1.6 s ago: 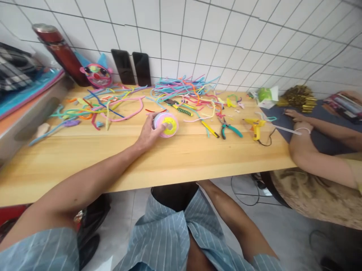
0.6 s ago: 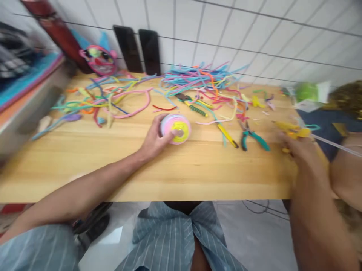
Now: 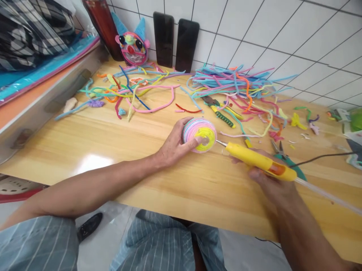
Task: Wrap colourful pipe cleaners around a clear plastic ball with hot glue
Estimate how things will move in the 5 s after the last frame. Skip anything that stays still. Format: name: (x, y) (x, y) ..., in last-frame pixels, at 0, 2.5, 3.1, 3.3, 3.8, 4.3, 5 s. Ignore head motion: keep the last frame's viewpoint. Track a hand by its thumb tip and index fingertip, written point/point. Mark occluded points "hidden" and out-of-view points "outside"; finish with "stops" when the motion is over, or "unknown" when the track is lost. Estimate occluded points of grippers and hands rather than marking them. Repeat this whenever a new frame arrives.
ball wrapped in pastel pipe cleaners: (200, 135) (216, 134) stops
yellow hot glue gun: (260, 161) hidden (266, 153) stops
left hand: (202, 140)/(194, 120) (217, 145)/(209, 118) (216, 145)/(209, 118) (217, 144)/(209, 118) (216, 144)/(211, 118) stops

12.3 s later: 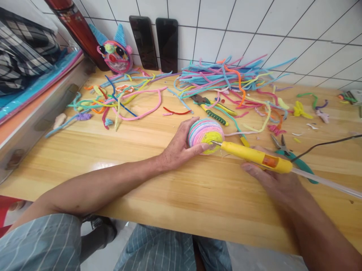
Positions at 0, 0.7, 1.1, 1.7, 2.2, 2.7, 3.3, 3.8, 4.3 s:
yellow hot glue gun: (256, 157) (256, 158) (257, 157) (257, 157) (308, 158) outside (356, 154) stops
right hand: (239, 163)/(245, 169) (238, 163)/(246, 168) (239, 163)/(246, 168) (239, 161)/(245, 168) (274, 158)/(262, 158) (347, 141)/(344, 147) (316, 146)/(320, 146) (222, 153)/(227, 142) (211, 146)/(220, 139)

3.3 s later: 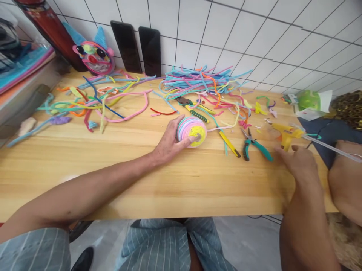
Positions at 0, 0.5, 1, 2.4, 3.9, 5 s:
right hand: (269, 134)/(272, 135) (206, 144)/(209, 135) (197, 140)/(204, 134) stops

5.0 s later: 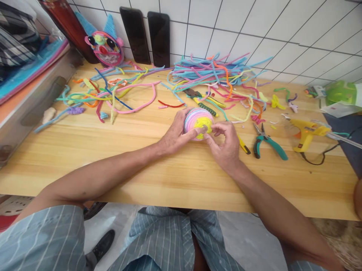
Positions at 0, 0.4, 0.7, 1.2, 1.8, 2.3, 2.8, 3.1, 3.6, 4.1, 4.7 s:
right hand: (205, 133)/(210, 128) (205, 134)/(209, 128) (206, 133)/(208, 127) (207, 134)/(201, 130) (208, 135)/(201, 127) stops

